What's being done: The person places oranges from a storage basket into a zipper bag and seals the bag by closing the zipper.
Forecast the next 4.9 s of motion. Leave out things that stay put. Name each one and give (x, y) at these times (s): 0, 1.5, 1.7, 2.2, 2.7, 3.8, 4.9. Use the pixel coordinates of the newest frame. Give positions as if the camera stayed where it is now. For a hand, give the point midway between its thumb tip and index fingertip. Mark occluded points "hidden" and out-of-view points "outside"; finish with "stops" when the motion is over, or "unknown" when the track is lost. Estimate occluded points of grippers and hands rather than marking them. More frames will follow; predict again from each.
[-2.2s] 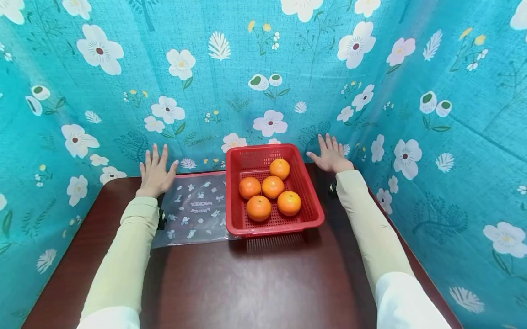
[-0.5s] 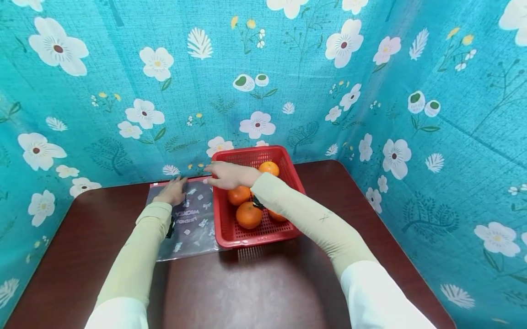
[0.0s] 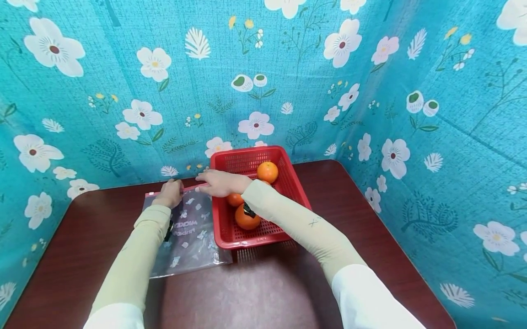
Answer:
clear zipper bag with red seal: (188, 230) (162, 217) (165, 220) (171, 222) (176, 217) (161, 206) (176, 222)
left hand: (185, 193) (177, 193) (183, 189) (182, 180) (181, 185) (149, 172) (154, 173)
right hand: (200, 185) (184, 197) (186, 200) (187, 200) (190, 197) (203, 192) (213, 194)

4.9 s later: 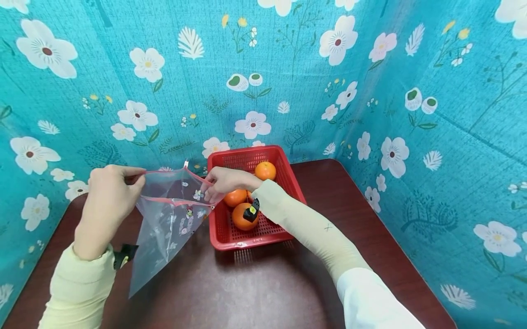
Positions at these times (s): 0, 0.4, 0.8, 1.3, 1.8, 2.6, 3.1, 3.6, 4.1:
left hand: (147, 174) (160, 179) (161, 181) (158, 178) (154, 179) (152, 182) (154, 182) (151, 183) (149, 185)
right hand: (208, 195) (204, 187) (206, 188) (213, 177) (230, 198) (242, 216) (243, 220) stops

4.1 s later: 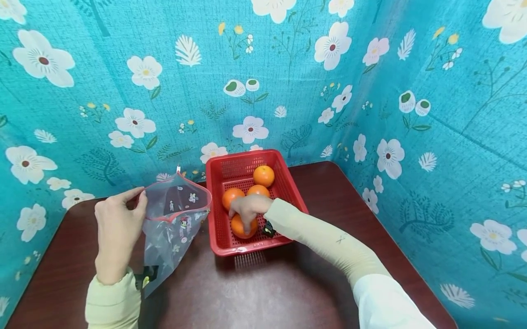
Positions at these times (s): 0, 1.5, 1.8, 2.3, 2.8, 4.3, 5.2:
orange: (244, 225) (231, 200) (225, 191) (209, 187) (202, 190) (195, 195) (157, 233)
left hand: (148, 191) (154, 191) (155, 191) (158, 190) (160, 187) stops
right hand: (242, 226) (232, 201) (226, 192) (209, 186) (201, 191) (195, 196) (208, 186)

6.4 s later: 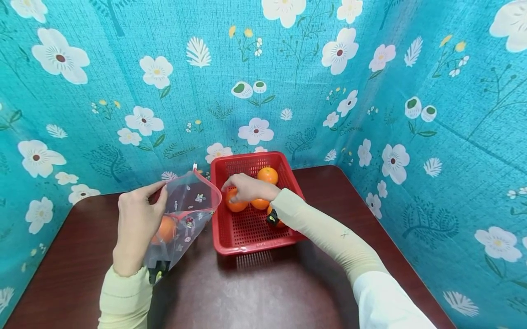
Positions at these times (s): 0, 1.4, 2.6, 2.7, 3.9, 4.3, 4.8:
orange: (237, 200) (237, 202) (241, 197) (241, 195) (244, 187) (242, 186) (237, 182)
right hand: (230, 197) (237, 204) (238, 197) (239, 196) (242, 187) (240, 186) (235, 181)

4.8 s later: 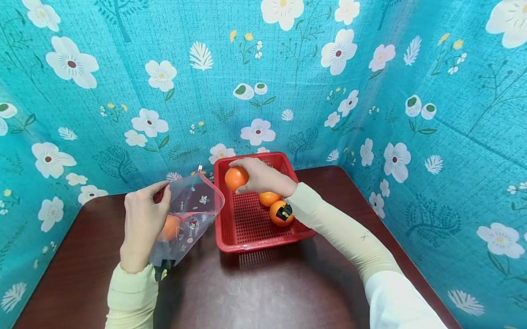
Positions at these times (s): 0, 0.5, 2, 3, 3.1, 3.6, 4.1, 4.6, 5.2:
orange: (237, 179) (230, 176) (209, 189) (205, 196) (205, 197) (205, 198) (163, 250) stops
right hand: (237, 180) (227, 176) (209, 190) (205, 198) (204, 199) (205, 199) (211, 192) (225, 183) (247, 197)

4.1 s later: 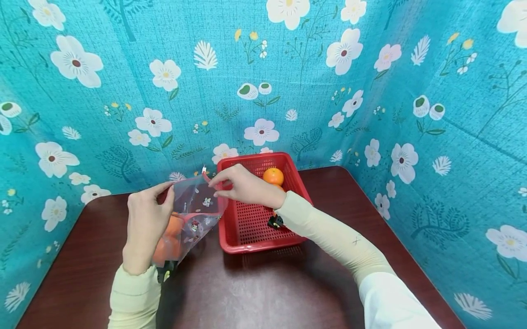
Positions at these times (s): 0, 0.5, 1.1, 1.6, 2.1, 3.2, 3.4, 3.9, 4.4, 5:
orange: (283, 215) (283, 215) (283, 215) (283, 215) (284, 216) (283, 221) (282, 220) (274, 213) (252, 207) (239, 203)
right hand: (215, 192) (229, 183) (250, 198) (272, 212) (280, 215) (283, 221) (283, 220) (271, 215) (254, 209) (243, 207)

